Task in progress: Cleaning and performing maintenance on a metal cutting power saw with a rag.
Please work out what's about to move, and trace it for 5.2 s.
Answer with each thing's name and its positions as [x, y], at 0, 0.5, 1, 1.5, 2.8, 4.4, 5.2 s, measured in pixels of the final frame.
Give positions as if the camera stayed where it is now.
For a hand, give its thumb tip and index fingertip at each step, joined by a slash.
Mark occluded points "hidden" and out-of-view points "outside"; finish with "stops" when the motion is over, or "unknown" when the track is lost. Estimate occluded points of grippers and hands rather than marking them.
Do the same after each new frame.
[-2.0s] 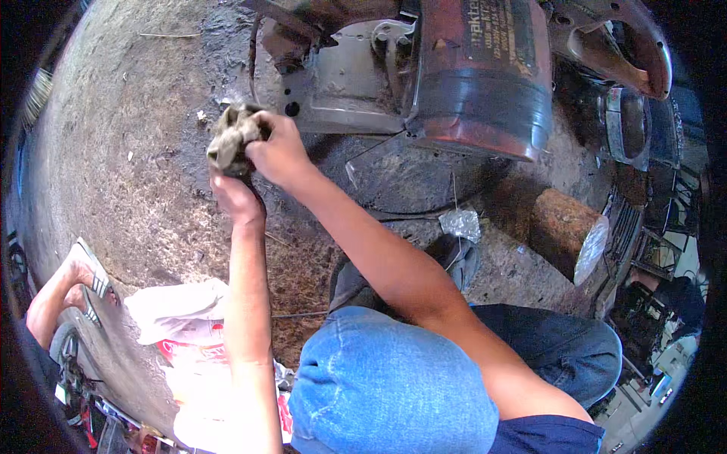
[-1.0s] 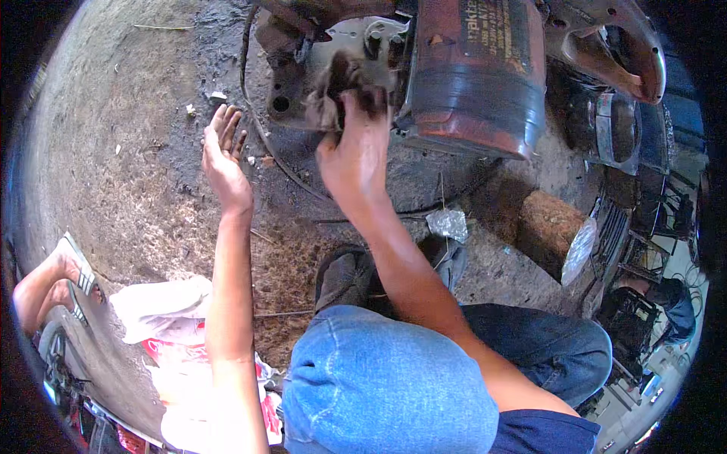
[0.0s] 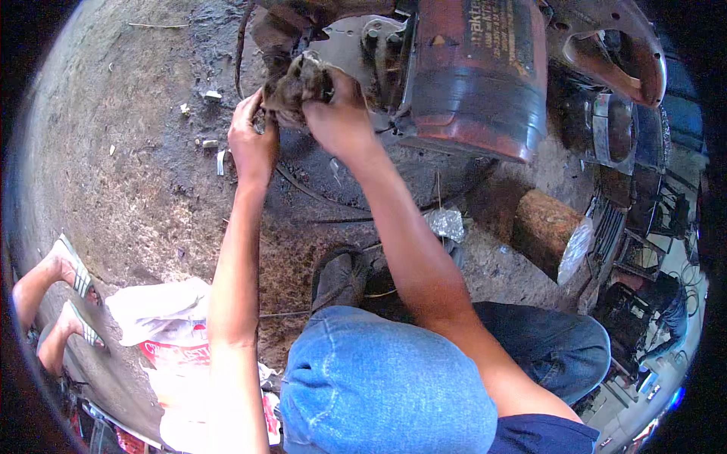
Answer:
dirty brown rag: [298, 87] [358, 60] [368, 51] [284, 106] [330, 59] [384, 27] [368, 29]
right hand: [318, 102]/[346, 61] [338, 96]/[362, 64] [333, 78]/[344, 55] [311, 95]/[318, 73] [329, 66]/[349, 49] [367, 41]/[377, 33] [346, 40]/[365, 25]

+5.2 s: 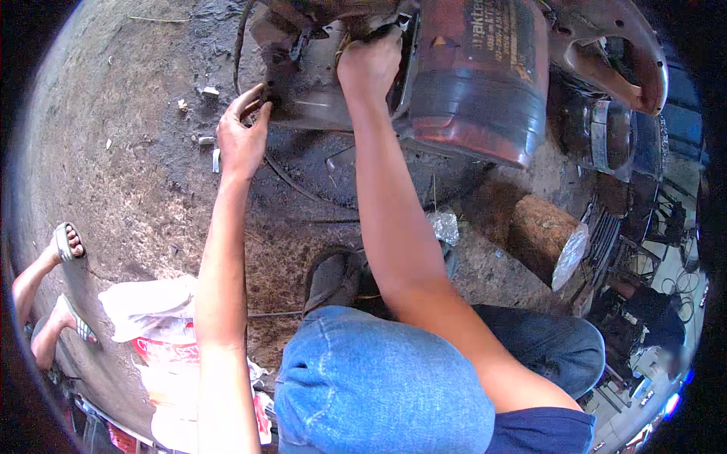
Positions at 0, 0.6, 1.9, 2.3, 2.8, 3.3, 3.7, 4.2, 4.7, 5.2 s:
dirty brown rag: [366, 30] [375, 46] [353, 61] [346, 85] [266, 164] [350, 123] [394, 40] [346, 68] [363, 87] [333, 68]
left hand: [265, 105]/[257, 88] [271, 121]/[261, 100] [172, 134]/[186, 110] [168, 141]/[181, 118] [192, 141]/[199, 116] [363, 114]/[363, 90] [397, 37]/[387, 20] [406, 4]/outside [350, 79]/[348, 85] [266, 115]/[252, 90]
right hand: [344, 40]/[364, 25] [349, 67]/[366, 43] [333, 114]/[347, 88] [337, 128]/[349, 106] [310, 163]/[304, 141] [339, 162]/[358, 131] [381, 157]/[402, 142] [398, 139]/[402, 134] [338, 133]/[359, 89] [336, 57]/[366, 32]

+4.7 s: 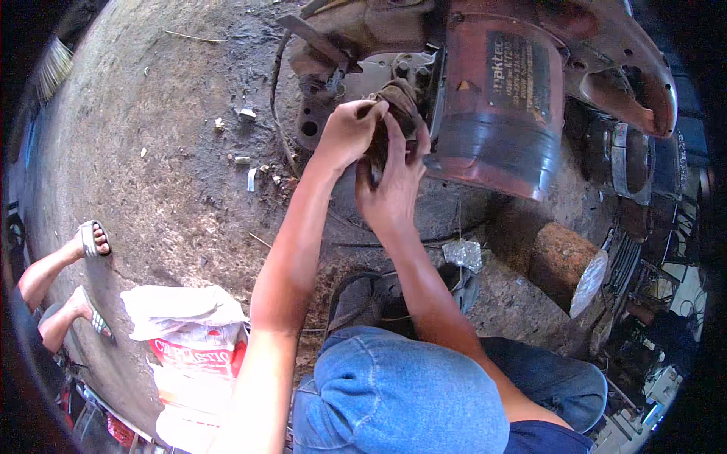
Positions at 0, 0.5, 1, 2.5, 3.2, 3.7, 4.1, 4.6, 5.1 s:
dirty brown rag: [392, 119] [364, 100] [336, 125] [292, 188] [328, 148] [333, 156] [317, 172] [363, 124] [381, 111]
left hand: [380, 110]/[377, 115] [299, 141]/[286, 116] [300, 144]/[284, 119] [193, 140]/[195, 123] [280, 132]/[279, 116] [306, 145]/[300, 118] [305, 141]/[300, 121] stops
right hand: [369, 163]/[389, 122] [366, 89]/[394, 66] [348, 97]/[350, 88] [311, 165]/[319, 145] [345, 148]/[350, 128] [347, 152]/[359, 122] [347, 165]/[347, 139] [381, 133]/[401, 104] [367, 154]/[377, 136]

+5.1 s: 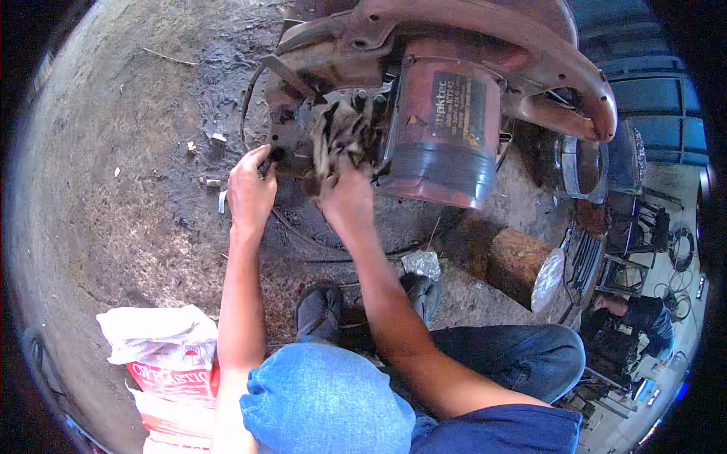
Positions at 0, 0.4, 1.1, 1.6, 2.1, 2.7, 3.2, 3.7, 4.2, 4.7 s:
dirty brown rag: [341, 138] [324, 144] [323, 156] [333, 143] [305, 152] [299, 180] [322, 152] [298, 209] [297, 182] [317, 124]
left hand: [266, 166]/[263, 146] [269, 179]/[280, 146] [299, 149]/[298, 143] [276, 133]/[268, 121] [239, 116]/[258, 120] [262, 117]/[268, 126] [289, 135]/[277, 120] [289, 136]/[281, 126] [266, 143]/[264, 129] [269, 120]/[271, 113]
right hand: [328, 178]/[337, 162] [327, 169]/[341, 146] [323, 163]/[338, 143] [332, 140]/[348, 122] [310, 168]/[319, 144] [314, 154]/[330, 131] [336, 162]/[354, 137] [309, 179]/[317, 162] [317, 151]/[326, 137] [346, 99]/[357, 85]

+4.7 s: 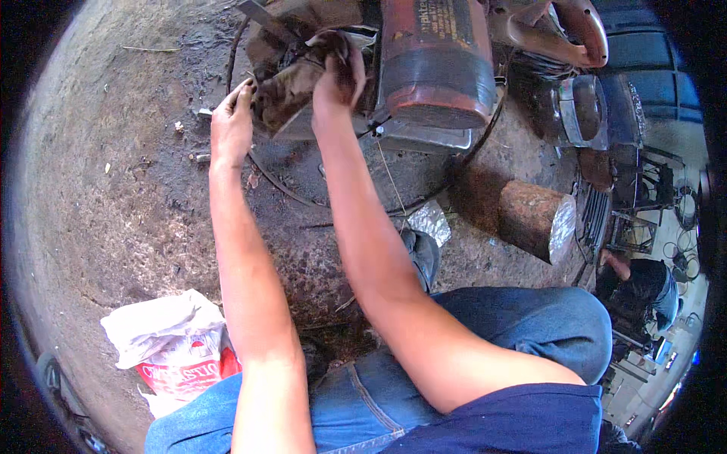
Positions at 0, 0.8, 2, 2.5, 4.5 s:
dirty brown rag: [304, 79] [299, 143] [306, 76] [292, 95] [336, 63]
left hand: [255, 82]/[257, 77] [256, 90]/[250, 77] [246, 72]/[252, 91] [243, 75]/[247, 95] [241, 60]/[267, 67]
right hand: [331, 50]/[341, 38] [309, 96]/[304, 85] [300, 61]/[303, 58] [308, 51]/[306, 46] [326, 73]/[336, 59]

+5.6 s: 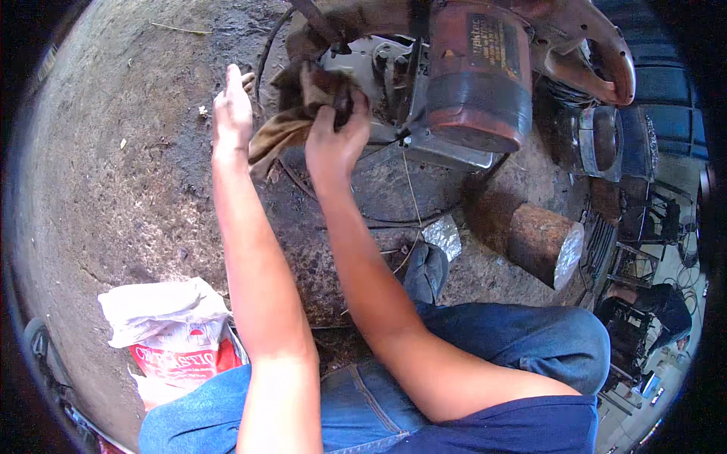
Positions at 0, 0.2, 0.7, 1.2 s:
dirty brown rag: [301, 108] [267, 110] [229, 153] [208, 80]
left hand: [228, 66]/[250, 75] [216, 59]/[242, 66] [201, 74]/[200, 75] unknown
right hand: [323, 110]/[345, 90] [270, 134]/[271, 119] [266, 146]/[260, 140] [267, 35]/[331, 59]

